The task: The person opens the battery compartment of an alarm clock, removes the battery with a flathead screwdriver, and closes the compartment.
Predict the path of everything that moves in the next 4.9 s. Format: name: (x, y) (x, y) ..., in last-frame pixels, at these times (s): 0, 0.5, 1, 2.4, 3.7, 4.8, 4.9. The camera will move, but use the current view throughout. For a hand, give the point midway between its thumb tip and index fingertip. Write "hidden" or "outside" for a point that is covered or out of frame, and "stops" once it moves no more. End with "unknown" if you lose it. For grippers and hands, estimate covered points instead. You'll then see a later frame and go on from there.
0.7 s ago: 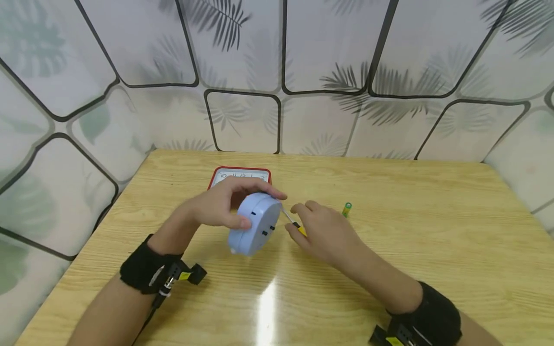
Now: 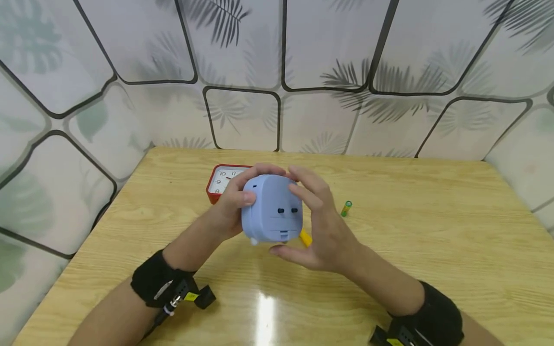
light blue alarm clock: (272, 209) (280, 217) (283, 212) (273, 202) (272, 199) (271, 230) (272, 232)
light blue battery cover: (283, 226) (291, 236) (287, 230) (280, 217) (284, 212) hidden hidden
red battery: hidden hidden hidden hidden (275, 212) (276, 243) (276, 245)
left hand: (271, 186) (284, 192) (285, 213) (275, 203) (275, 199) (276, 230) (277, 232)
right hand: (278, 218) (283, 220) (284, 217) (286, 224) (295, 215) (325, 223) (325, 225)

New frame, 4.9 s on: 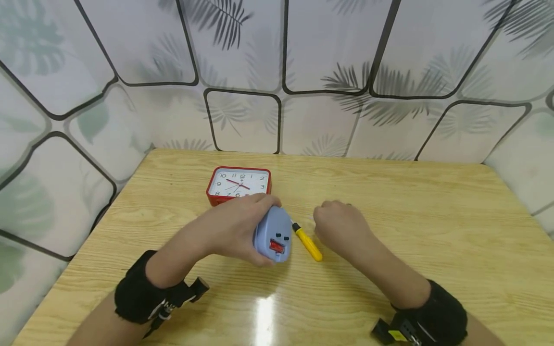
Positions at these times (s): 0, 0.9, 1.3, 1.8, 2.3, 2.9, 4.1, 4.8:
light blue alarm clock: (273, 235) (264, 246) (260, 247) (262, 253) (285, 255) stops
yellow-handled flathead screwdriver: (301, 235) (299, 238) (300, 237) (303, 217) (301, 219) (304, 230) (305, 235) (326, 243)
red battery: (277, 247) (266, 256) (258, 256) (257, 259) (284, 263) stops
left hand: (278, 235) (267, 246) (260, 247) (257, 249) (281, 258) (277, 250) (281, 252) (282, 252)
right hand: (326, 227) (309, 248) (314, 245) (306, 221) (303, 215) (305, 222) (294, 227) (321, 251)

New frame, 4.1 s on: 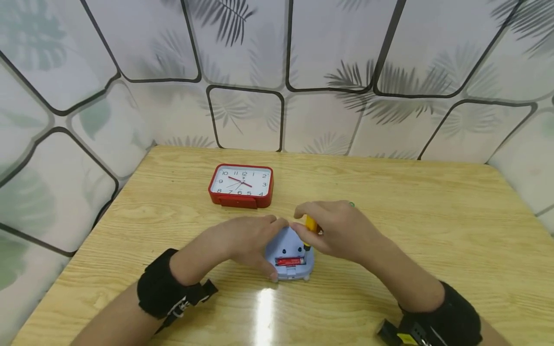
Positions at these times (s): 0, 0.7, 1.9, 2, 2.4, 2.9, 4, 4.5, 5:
yellow-handled flathead screwdriver: (309, 234) (329, 241) (336, 243) (334, 242) (331, 243) (334, 243) (332, 242) (329, 243) (337, 246)
left hand: (283, 250) (284, 250) (284, 250) (283, 250) (283, 249) (293, 269) (290, 268) (293, 265) (287, 265)
right hand: (297, 225) (324, 249) (333, 248) (332, 249) (330, 252) (331, 251) (325, 249) (320, 252) (331, 252)

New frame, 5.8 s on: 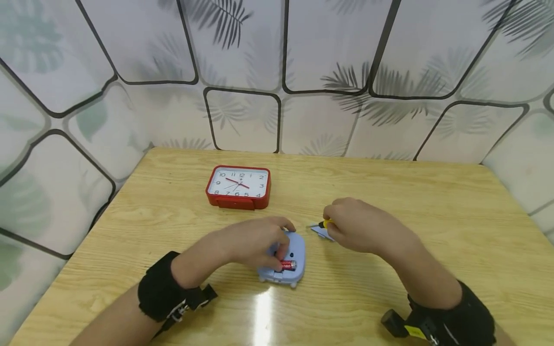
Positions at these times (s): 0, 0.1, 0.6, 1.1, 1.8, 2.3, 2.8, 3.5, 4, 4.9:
yellow-handled flathead screwdriver: (329, 223) (326, 224) (320, 231) (314, 239) stops
red battery: (285, 265) (285, 265) (286, 265) (287, 265) (288, 266) (287, 264) (294, 254) (333, 218) (333, 216) hidden
left hand: (277, 265) (277, 263) (272, 261) (273, 261) (273, 260) (272, 260) (273, 261) (276, 263) (272, 263) (266, 260)
right hand: (330, 226) (328, 226) (320, 236) (318, 252) (303, 251) (299, 269) (304, 256) (331, 218) (334, 214) (322, 237)

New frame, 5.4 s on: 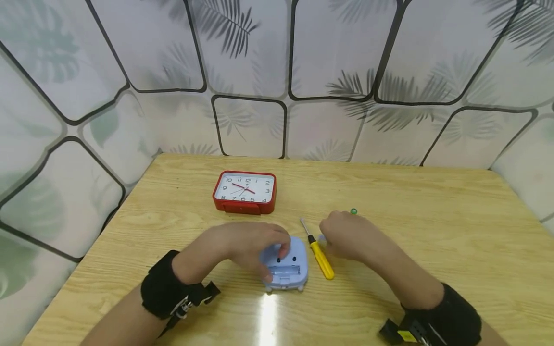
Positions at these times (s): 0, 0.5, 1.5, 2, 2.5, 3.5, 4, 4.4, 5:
light blue alarm clock: (285, 263) (287, 263) (287, 263) (286, 263) (286, 263) (292, 263) (281, 229) (287, 215) (294, 223)
light blue battery cover: (324, 240) (312, 250) (286, 273) (284, 271) (283, 272) (291, 274) hidden hidden hidden
left hand: (274, 268) (278, 266) (277, 264) (277, 264) (278, 262) (288, 258) (287, 224) (291, 213) (301, 223)
right hand: (332, 242) (313, 259) (295, 271) (289, 271) (287, 276) (291, 266) (289, 244) (290, 231) (291, 235)

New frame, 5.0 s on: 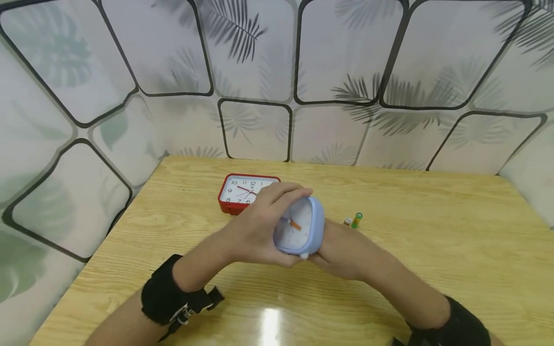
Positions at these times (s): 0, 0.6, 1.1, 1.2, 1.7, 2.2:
light blue alarm clock: (299, 226) (285, 230) (278, 242) (275, 243) (253, 246) (247, 245)
left hand: (307, 226) (295, 231) (286, 242) (283, 243) (263, 248) (255, 248)
right hand: (296, 238) (306, 246) (309, 248) (309, 249) (315, 256) (318, 260)

